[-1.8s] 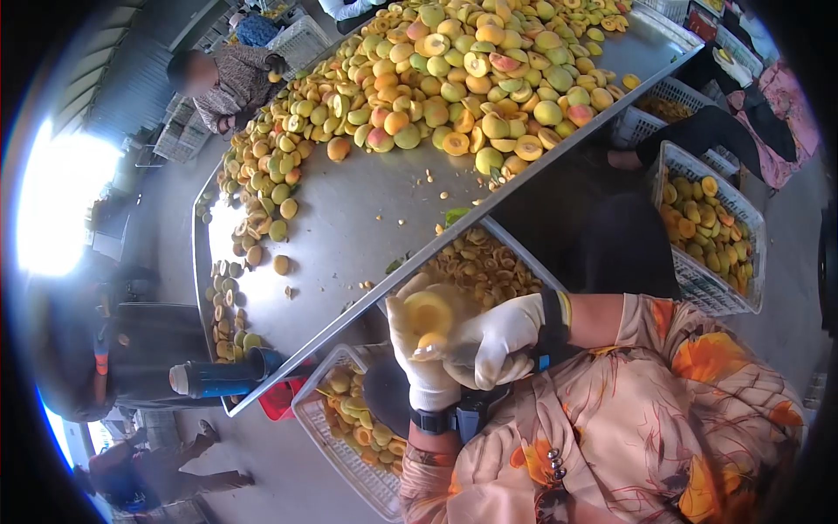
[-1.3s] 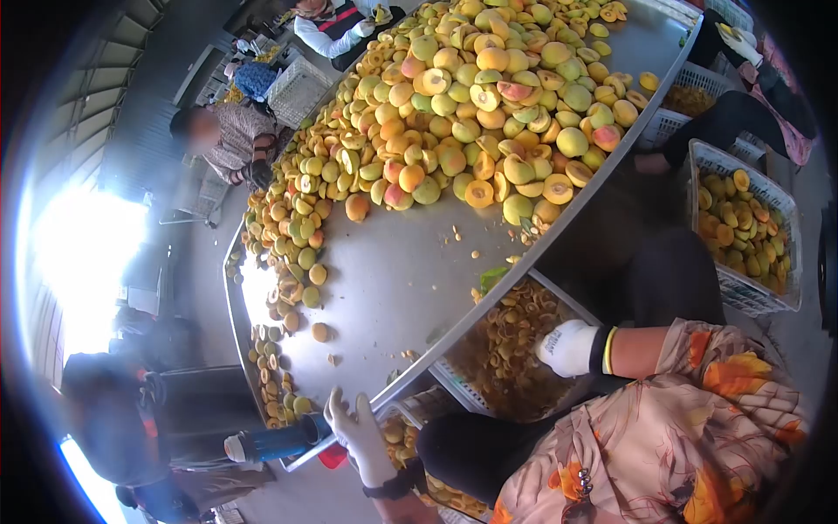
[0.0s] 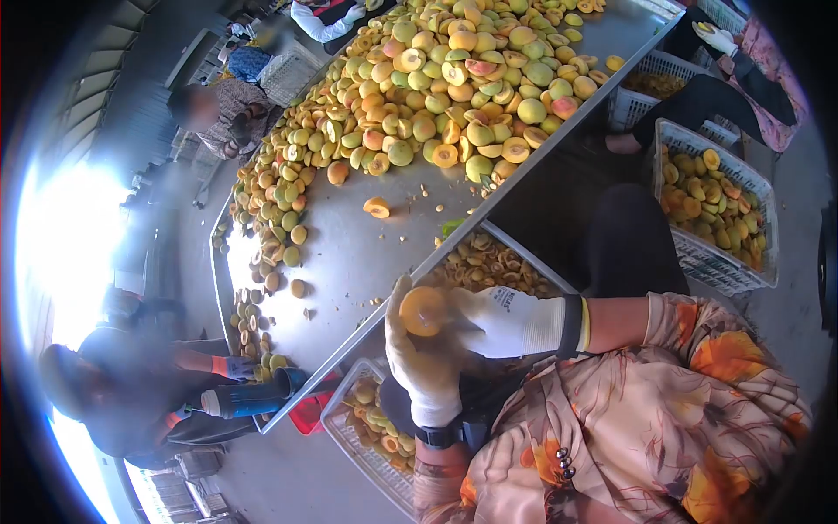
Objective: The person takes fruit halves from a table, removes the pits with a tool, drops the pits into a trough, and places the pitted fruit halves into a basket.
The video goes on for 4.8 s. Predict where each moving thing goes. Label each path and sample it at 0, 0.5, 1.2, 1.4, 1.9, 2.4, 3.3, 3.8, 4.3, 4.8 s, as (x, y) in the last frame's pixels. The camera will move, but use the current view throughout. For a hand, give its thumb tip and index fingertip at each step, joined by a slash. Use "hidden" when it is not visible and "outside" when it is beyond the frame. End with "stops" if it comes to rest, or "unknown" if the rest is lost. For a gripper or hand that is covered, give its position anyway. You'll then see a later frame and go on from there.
metal pitting tool: (453, 318) (446, 279) (459, 342) (460, 339) (463, 332) (465, 329) (461, 332) (477, 322) (488, 315) (452, 268)
orange-yellow peach half: (423, 312) (440, 331) (425, 325) (424, 320) (433, 306) (436, 305) (435, 310) hidden hidden hidden
orange peach half with dark pit: (377, 207) (377, 207) (377, 207) (377, 207) (377, 207) (377, 207) (377, 207) (377, 207) (378, 177) (399, 220)
left hand: (390, 318)/(405, 281) (442, 356)/(424, 295) (399, 333)/(410, 304) (396, 329)/(409, 304) (398, 303)/(426, 282) (392, 294)/(430, 284) (389, 293)/(445, 289) (352, 393)/(338, 394) (375, 187)/(355, 185) (395, 239)/(398, 225)
right hand: (456, 330)/(452, 317) (454, 325)/(446, 296) (461, 351)/(455, 332) (462, 357)/(455, 341) (466, 350)/(453, 343) (470, 349)/(444, 336) (478, 362)/(476, 357) (507, 329)/(504, 321) (506, 315)/(506, 311) (464, 291)/(466, 276)

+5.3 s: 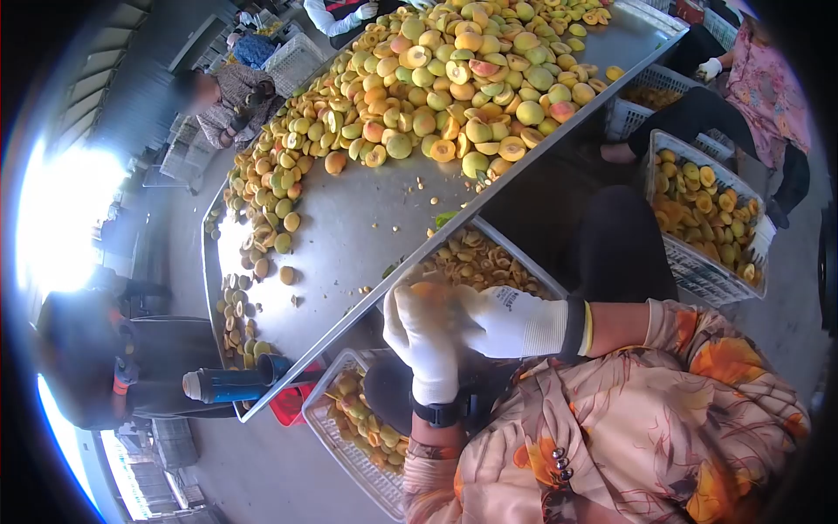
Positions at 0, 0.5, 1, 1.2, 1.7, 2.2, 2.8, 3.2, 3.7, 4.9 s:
metal pitting tool: (461, 318) (458, 333) (459, 325) (460, 324) (475, 313) (483, 307) (457, 237) (451, 299) (450, 332) (486, 313)
golden peach half: (443, 151) (443, 151) (443, 151) (443, 151) (443, 151) (445, 148) (412, 208) (411, 285) (411, 306) hidden
left hand: (399, 289)/(417, 271) (393, 293)/(415, 275) (394, 273)/(426, 261) (402, 272)/(436, 267) (336, 364)/(331, 365) (443, 154)/(424, 144) (412, 202)/(416, 200) (397, 273)/(408, 259) (372, 301)/(405, 285) (403, 153)/(376, 145)
right hand: (458, 329)/(463, 316) (457, 353)/(440, 340) (462, 349)/(436, 332) (473, 354)/(467, 355) (506, 316)/(500, 306) (502, 309)/(498, 306) (470, 260)/(474, 244) (457, 315)/(457, 294) (447, 350)/(433, 331) (508, 313)/(500, 310)

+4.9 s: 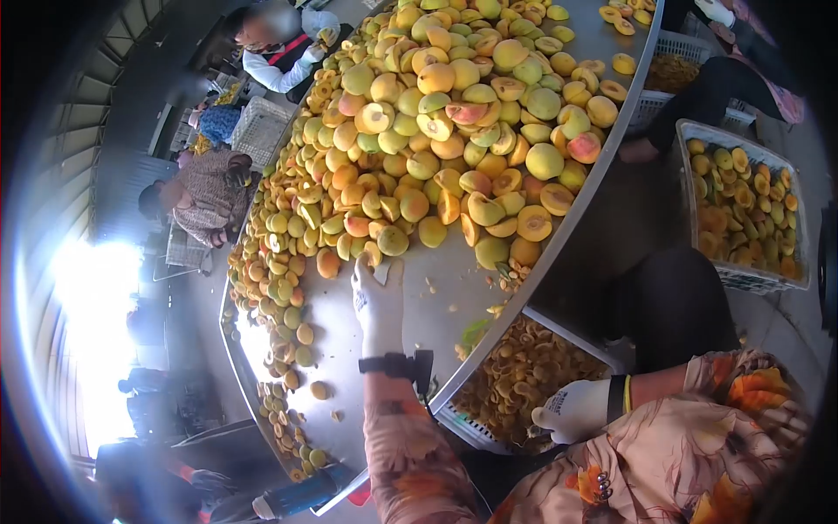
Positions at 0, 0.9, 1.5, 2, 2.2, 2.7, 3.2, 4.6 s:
metal pitting tool: (537, 431) (514, 468) (521, 489) (521, 485) (521, 484) (520, 481) (508, 489) (536, 421)
green-yellow peach half: (393, 241) (466, 469) (487, 500) (503, 491) (518, 483) (491, 474) (483, 477) hidden
left hand: (399, 264)/(363, 256) (434, 478)/(458, 443) (439, 502)/(482, 477) (468, 477)/(508, 472) (502, 461)/(527, 468) (447, 479)/(474, 457) (442, 475)/(481, 459) (363, 269)/(347, 270)
right hand: (559, 430)/(550, 421) (524, 474)/(525, 461) (529, 492)/(524, 482) (534, 486)/(544, 466) (556, 481)/(562, 462) (524, 503)/(530, 499) (522, 513)/(517, 509) (534, 415)/(569, 426)

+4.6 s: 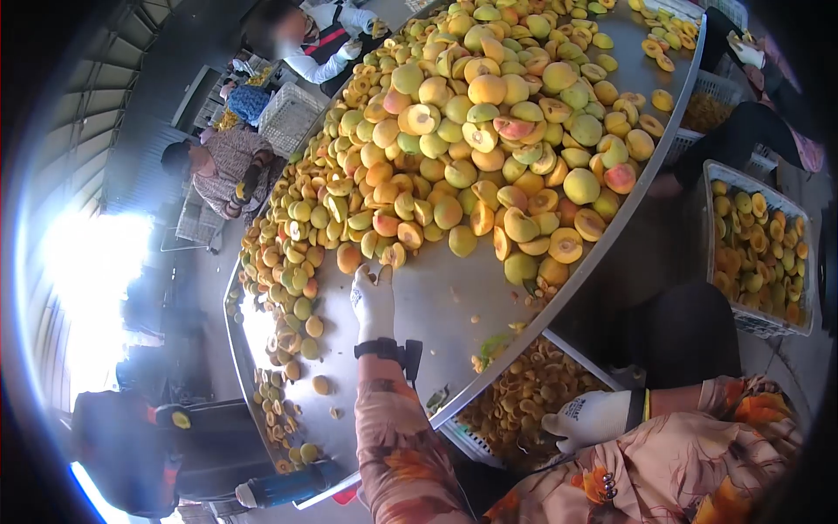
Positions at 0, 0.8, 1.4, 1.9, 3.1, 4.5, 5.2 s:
metal pitting tool: (546, 439) (504, 467) outside outside (528, 491) (536, 418) (528, 517)
pale yellow peach half: (392, 255) (458, 497) outside outside outside hidden hidden
yellow peach half: (410, 236) (410, 236) (410, 236) (410, 236) (410, 236) (437, 338) (483, 512)
left hand: (388, 269)/(369, 268) (463, 469)/(455, 442) outside/(467, 520) outside/(483, 516) outside/(413, 512) (436, 336)/(431, 330) (467, 523)/(473, 492)
right hand: (546, 432)/(577, 446) (509, 482)/(505, 462) outside outside (554, 501)/(549, 492) (548, 433)/(543, 413) outside/(531, 510)

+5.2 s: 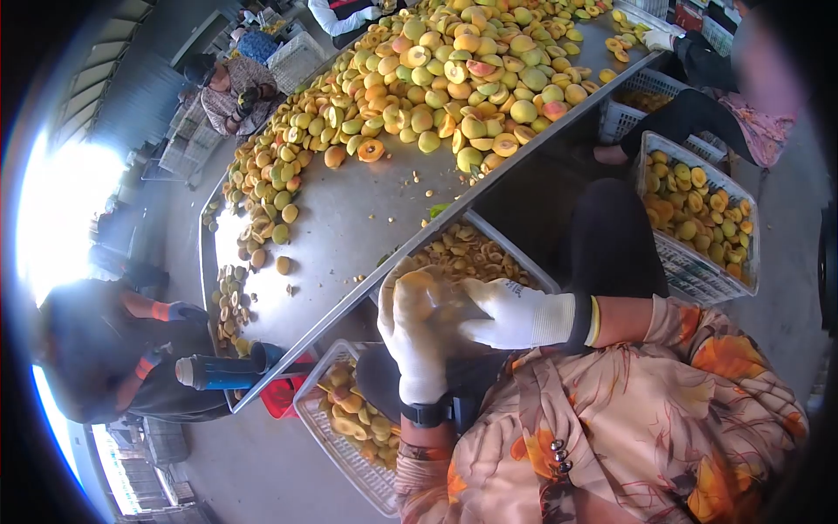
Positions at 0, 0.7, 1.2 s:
yellow peach half: (419, 291) (412, 266) (417, 247)
right hand: (463, 323)/(464, 309) (458, 347)/(457, 347) (455, 335)/(447, 332)

